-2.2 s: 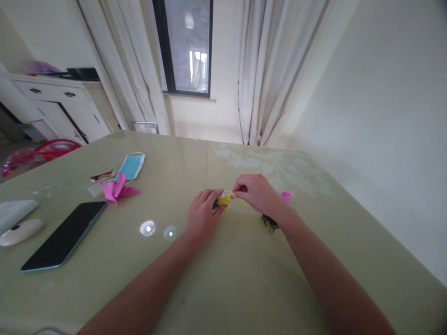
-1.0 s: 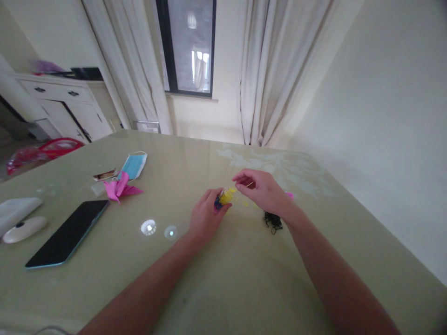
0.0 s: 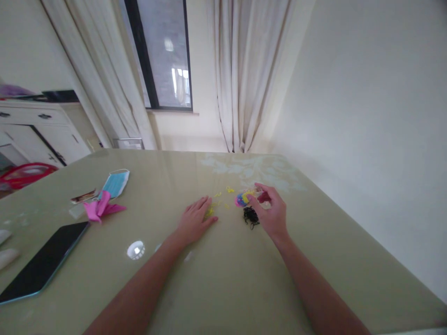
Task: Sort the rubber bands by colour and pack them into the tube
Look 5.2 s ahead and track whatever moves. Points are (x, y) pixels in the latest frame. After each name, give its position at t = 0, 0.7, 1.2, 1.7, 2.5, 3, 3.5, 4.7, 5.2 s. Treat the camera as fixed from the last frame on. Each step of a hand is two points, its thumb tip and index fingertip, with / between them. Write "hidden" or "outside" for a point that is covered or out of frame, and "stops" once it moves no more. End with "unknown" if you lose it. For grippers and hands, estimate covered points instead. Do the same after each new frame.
clear tube of coloured rubber bands: (245, 199) (257, 197) (251, 201) (236, 217) (237, 220) (235, 221) (236, 221) (245, 209) (240, 221)
bunch of yellow rubber bands: (212, 207) (215, 208) (217, 209) (221, 208) (223, 212) (223, 215) (227, 217) hidden hidden
small pinch of yellow rubber bands: (230, 191) (230, 191) (230, 191) (230, 191) (230, 191) (230, 191) (230, 191) (227, 217) (221, 204)
left hand: (215, 217)/(212, 200) (230, 197)/(231, 199) (211, 215)/(211, 203) (214, 207)/(216, 211) (218, 214)/(223, 214) (219, 219)/(225, 218) (218, 220)/(229, 216) (226, 217)/(229, 220) (219, 205)/(220, 204)
right hand: (249, 196)/(255, 186) (265, 190)/(270, 185) (257, 195)/(263, 188) (235, 209)/(239, 200) (224, 225)/(226, 206) (223, 227)/(223, 208) (223, 226)/(224, 207) (243, 202)/(245, 191) (232, 213)/(232, 201)

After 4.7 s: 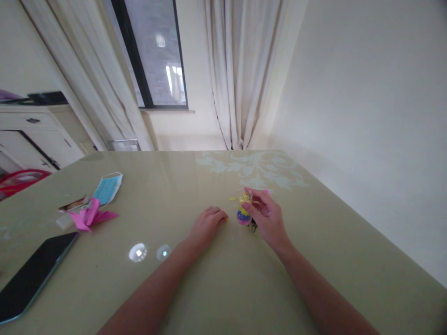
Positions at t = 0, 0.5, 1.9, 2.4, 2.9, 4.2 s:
clear tube of coloured rubber bands: (244, 210) (240, 224) (234, 226) (234, 228) (237, 231) (243, 217)
small pinch of yellow rubber bands: (226, 219) (219, 206) (225, 217) (225, 216) hidden (213, 213)
left hand: (226, 218)/(229, 221) (217, 206)/(218, 205) (217, 221)/(225, 218) (218, 217)/(225, 214) (217, 220)/(232, 215) (213, 210)/(218, 208)
right hand: (243, 203)/(244, 190) (231, 216)/(231, 202) (224, 229)/(222, 212) (224, 230)/(223, 212) (226, 226)/(224, 211) (242, 206)/(240, 195)

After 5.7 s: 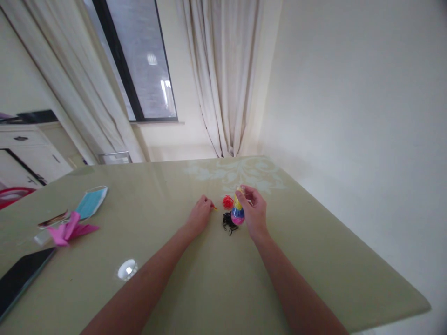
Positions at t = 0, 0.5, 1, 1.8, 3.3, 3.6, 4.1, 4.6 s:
clear tube of coloured rubber bands: (238, 207) (230, 215) (212, 228) (205, 226) (203, 223) (204, 228) (201, 221) (198, 219)
single yellow rubber band: (216, 209) (189, 216) (196, 221) hidden hidden hidden hidden hidden
left hand: (209, 207)/(212, 209) (187, 215)/(190, 216) (193, 227)/(201, 224) (187, 223)/(196, 215) (210, 233)/(210, 216) (206, 232)/(210, 215) (205, 227)/(203, 212) (202, 225)/(199, 210)
right hand: (237, 191)/(240, 189) (223, 201)/(227, 195) (198, 236)/(200, 219) (201, 229)/(202, 214) (210, 225)/(205, 215) (205, 235)/(205, 226) (230, 209)/(229, 205) (230, 222)/(227, 218)

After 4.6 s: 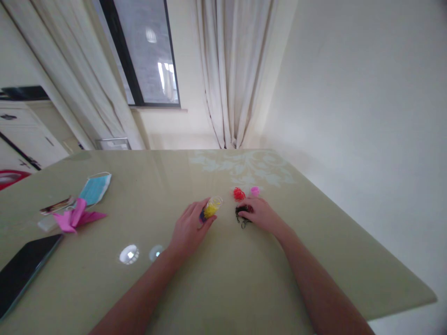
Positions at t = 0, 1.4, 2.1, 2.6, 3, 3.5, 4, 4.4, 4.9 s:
clear tube of coloured rubber bands: (210, 210) (218, 219) (216, 217) (217, 216) (214, 214) (206, 206) (209, 209) (214, 215) (217, 218)
left hand: (214, 216)/(211, 201) (220, 223)/(220, 205) (215, 220)/(220, 205) (215, 219)/(221, 204) (213, 218)/(218, 204) (209, 210)/(205, 199) (210, 212)/(209, 201) (215, 219)/(214, 206) (216, 220)/(220, 209)
right hand: (239, 214)/(237, 209) (233, 204)/(232, 205) (230, 208)/(226, 211) (229, 212)/(232, 210) (231, 208)/(225, 210) (243, 209)/(242, 205) (247, 214)/(245, 214) (242, 205)/(241, 205) (232, 210)/(230, 211)

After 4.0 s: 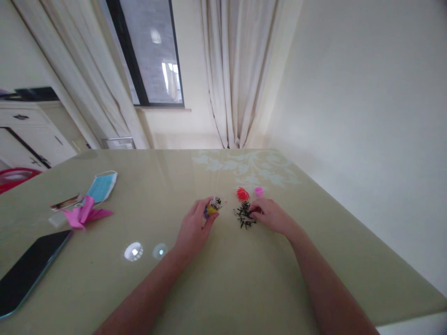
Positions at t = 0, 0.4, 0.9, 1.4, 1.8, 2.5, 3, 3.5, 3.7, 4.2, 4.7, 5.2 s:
clear tube of coloured rubber bands: (212, 208) (217, 214) (220, 218) (220, 217) (219, 214) (219, 215) (217, 211) (217, 213) (218, 214) (221, 216) stops
bunch of black rubber bands: (244, 215) (245, 214) (242, 221) (242, 221) (242, 221) (242, 221) (243, 216) (245, 213) (244, 211) (234, 210) stops
left hand: (214, 212)/(213, 200) (218, 219)/(218, 206) (220, 220)/(224, 209) (221, 220)/(224, 208) (219, 218)/(222, 205) (221, 219)/(223, 204) (219, 215)/(217, 201) (219, 217)/(218, 202) (219, 217)/(218, 205) (220, 220)/(223, 208) stops
right hand: (251, 214)/(249, 214) (246, 205)/(244, 205) (236, 210)/(234, 211) (236, 210)/(231, 213) (235, 210)/(228, 209) (238, 203)/(236, 201) (244, 225)/(239, 211) (243, 212)/(241, 212) (243, 207)/(241, 206) (237, 209)/(234, 209) (234, 209)/(229, 213) (235, 210)/(233, 212)

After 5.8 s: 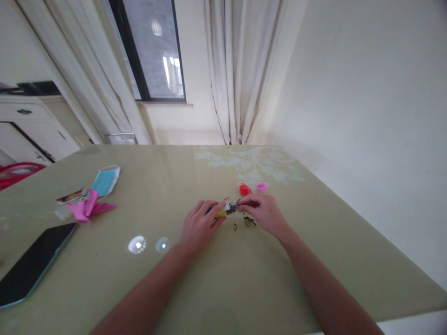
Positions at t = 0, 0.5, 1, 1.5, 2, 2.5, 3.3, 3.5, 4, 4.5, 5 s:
clear tube of coloured rubber bands: (222, 212) (223, 212) (222, 212) (222, 211) (222, 211) (220, 210) (244, 198) (256, 192) (260, 191) (248, 202) (246, 205)
small clump of black rubber bands: (249, 221) (249, 221) (249, 221) (249, 221) (249, 221) (249, 221) (249, 221) (249, 221) (252, 211) (236, 199) (238, 201)
left hand: (223, 215)/(225, 204) (225, 216)/(225, 202) (226, 216)/(226, 201) (225, 215)/(225, 200) (224, 214)/(226, 201) (224, 213)/(224, 199) (241, 208)/(235, 194) (241, 226)/(238, 207) (243, 213)/(245, 216) (228, 192)/(231, 194) (233, 197)/(235, 197)
right hand: (238, 205)/(237, 207) (240, 201)/(239, 201) (239, 200)/(238, 200) (238, 201)/(239, 199) (239, 202)/(240, 201) (249, 201)/(240, 193) (246, 194)/(245, 189) (257, 181)/(258, 180) (261, 180)/(262, 179) (235, 204)/(239, 193) (232, 207)/(236, 196)

